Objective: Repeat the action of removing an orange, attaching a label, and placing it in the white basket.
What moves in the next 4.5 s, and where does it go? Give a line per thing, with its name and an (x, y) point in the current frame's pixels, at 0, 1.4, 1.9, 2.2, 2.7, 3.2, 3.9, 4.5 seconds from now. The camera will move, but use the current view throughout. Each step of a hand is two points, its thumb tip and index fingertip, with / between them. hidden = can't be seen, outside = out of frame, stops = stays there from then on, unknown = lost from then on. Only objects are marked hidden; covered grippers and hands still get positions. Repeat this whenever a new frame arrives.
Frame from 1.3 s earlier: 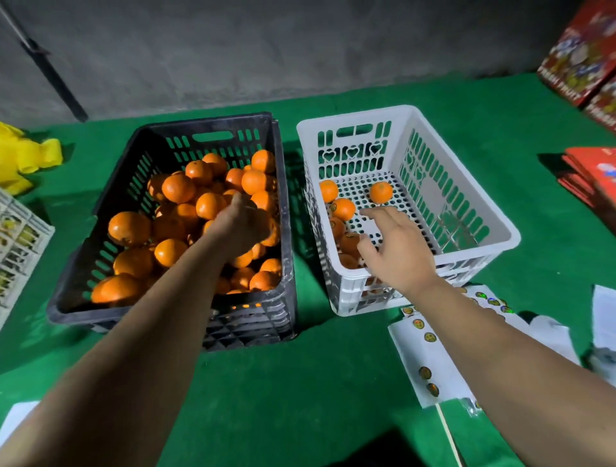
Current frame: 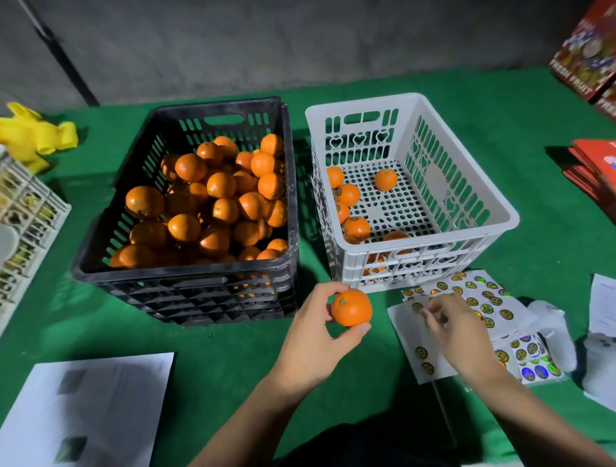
orange: (184, 227) (184, 227) (229, 216) (281, 226) (356, 310) (366, 322) (357, 298) hidden
orange: hidden hidden hidden hidden (241, 255) (241, 255) (241, 255) (245, 233)
left hand: (369, 329)/(348, 291) (238, 245)/(234, 227) (250, 229)/(229, 202) (300, 251)/(269, 204) (373, 336)/(356, 286) (388, 349)/(368, 296) (364, 303)/(363, 274) (254, 243)/(250, 226)
right hand: (427, 315)/(429, 316) (359, 218)/(371, 201) (378, 223)/(378, 204) (423, 353)/(418, 344) (425, 356)/(420, 352) (396, 309)/(392, 304) (358, 326)/(353, 268) (357, 225)/(360, 198)

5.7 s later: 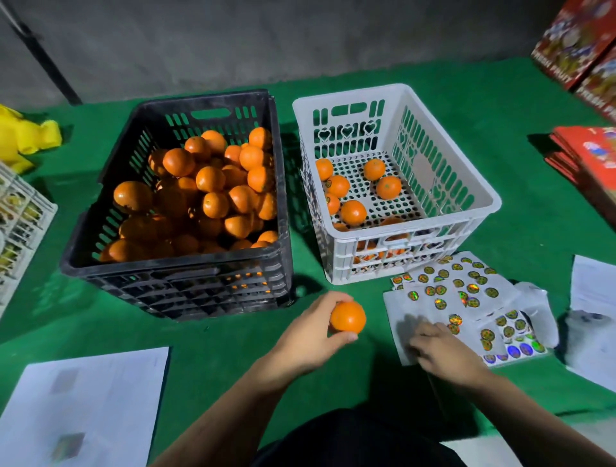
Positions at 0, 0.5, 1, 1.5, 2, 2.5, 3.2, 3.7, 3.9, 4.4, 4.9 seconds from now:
orange: (347, 318) (354, 325) (356, 316) (352, 297) (348, 207) (348, 202) (379, 212) stops
orange: (216, 205) (216, 205) (216, 205) (216, 205) (216, 205) (219, 208) (353, 279) (352, 329) (356, 352) (357, 359) (357, 325)
white sticker backing sheet: (416, 325) (416, 325) (416, 325) (416, 325) (416, 325) (416, 325) (416, 325) (401, 355) (391, 358) (387, 360) (394, 350)
left hand: (357, 337)/(352, 301) (368, 341)/(357, 307) (368, 331)/(358, 297) (352, 294)/(346, 278) (266, 196)/(271, 194) (222, 213)/(217, 188) (368, 306)/(347, 262) (363, 352)/(354, 303) (359, 377)/(359, 335) (359, 384)/(360, 339) (376, 351)/(364, 310)
right hand: (417, 357)/(408, 346) (419, 338)/(410, 326) (374, 319)/(364, 305) (344, 326)/(338, 273) (338, 208)/(342, 179) (342, 209)/(343, 190) (413, 296)/(421, 288) (388, 337)/(394, 327) (382, 339)/(378, 320) (382, 312)/(379, 310) (371, 323)/(361, 313)

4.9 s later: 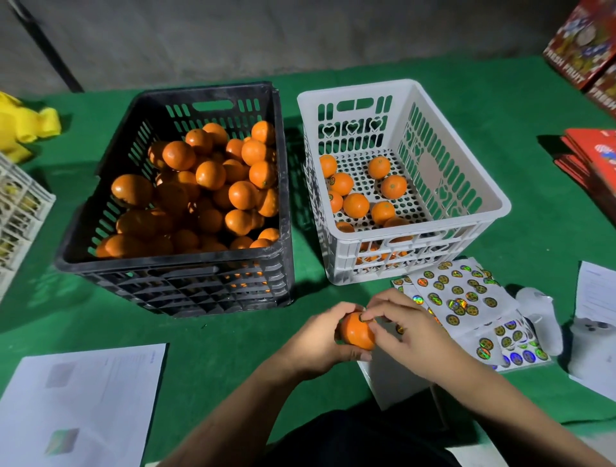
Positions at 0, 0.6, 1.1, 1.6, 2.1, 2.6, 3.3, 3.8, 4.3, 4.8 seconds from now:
orange: (358, 330) (336, 250) (354, 200) (351, 195) (353, 194) (357, 200) hidden hidden hidden hidden
orange: (244, 195) (244, 195) (244, 195) (244, 195) (242, 201) (280, 188) (355, 367) (350, 366) (344, 317) (339, 299)
white sticker backing sheet: (395, 371) (395, 371) (395, 371) (395, 371) (395, 371) (395, 371) (379, 366) (377, 362) stops
left hand: (377, 357)/(366, 314) (340, 266)/(348, 234) unknown
right hand: (373, 328)/(363, 317) (341, 278)/(336, 225) (351, 217)/(351, 184) (350, 214)/(347, 185) (354, 212)/(347, 189) (355, 207)/(352, 188) (380, 337)/(376, 318) (388, 337)/(387, 338) (346, 313)/(349, 312) (347, 292)/(351, 288)

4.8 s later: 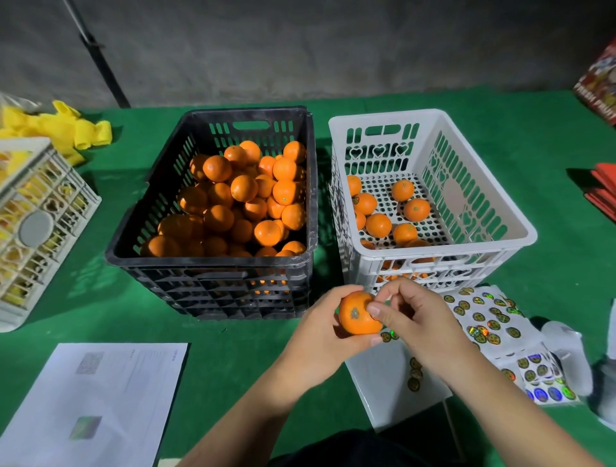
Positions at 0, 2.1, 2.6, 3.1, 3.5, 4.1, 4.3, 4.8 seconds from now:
orange: (360, 313) (378, 219) (387, 243) stops
orange: (269, 232) (301, 171) (369, 361) (365, 364) (364, 364) (361, 364) (360, 360) (365, 367)
white sticker backing sheet: (395, 380) (395, 380) (395, 380) (392, 384) (391, 380) (391, 364) stops
left hand: (384, 338)/(366, 288) (317, 189)/(292, 147) (371, 383)/(370, 335) (366, 389)/(366, 343) (362, 389)/(363, 342) (366, 389)/(364, 343) (370, 372)/(365, 345) (366, 354)/(365, 347)
right hand: (370, 305)/(374, 302) (376, 217)/(386, 202) (405, 317)/(404, 300) (379, 340)/(388, 329) (389, 333)/(389, 331) (374, 377)/(373, 369) (374, 371)/(373, 364) (382, 363)/(380, 357)

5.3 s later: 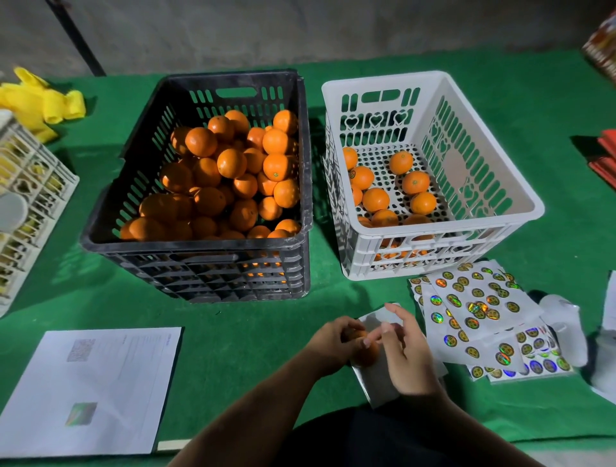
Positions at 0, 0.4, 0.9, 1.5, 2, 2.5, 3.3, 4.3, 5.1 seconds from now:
orange: (366, 348) (365, 352) (388, 260) (382, 187) hidden hidden hidden hidden hidden
orange: hidden hidden hidden hidden (277, 217) (313, 184) (365, 114) (328, 101) (377, 191)
left hand: (371, 340)/(362, 330) (366, 328)/(358, 337) (400, 257)/(384, 250) (281, 193)/(280, 175) (278, 225)/(275, 208) (330, 209)/(308, 159) (381, 169)/(351, 64) (330, 83)/(329, 57) (286, 199)/(292, 191)
right hand: (384, 326)/(382, 310) (373, 359)/(370, 325) (415, 259)/(408, 229) (378, 170)/(379, 169) (374, 186)/(369, 180) (379, 175)/(378, 159) (368, 88)/(331, 71) (341, 73)/(304, 47) (357, 194)/(372, 178)

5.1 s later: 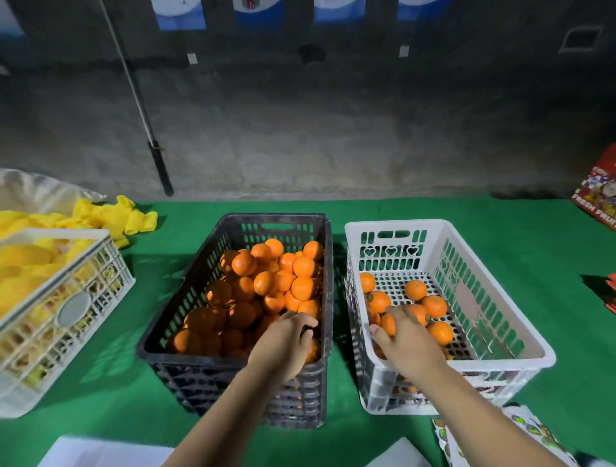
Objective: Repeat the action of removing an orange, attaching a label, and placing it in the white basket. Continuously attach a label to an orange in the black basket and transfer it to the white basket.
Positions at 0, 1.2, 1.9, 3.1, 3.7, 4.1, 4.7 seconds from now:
orange: hidden (350, 310) outside (386, 465) outside (365, 461) (399, 369)
white sticker backing sheet: (399, 458) (399, 458) outside outside stops
left hand: (310, 327)/(316, 319) (370, 333)/(338, 294) outside outside/(384, 431) (388, 447)/(385, 435) (366, 434)/(369, 423) (422, 375)/(419, 336)
right hand: (373, 326)/(386, 310) (368, 339)/(371, 310) outside outside outside/(382, 464) (417, 454)/(412, 445) (422, 302)/(418, 315)

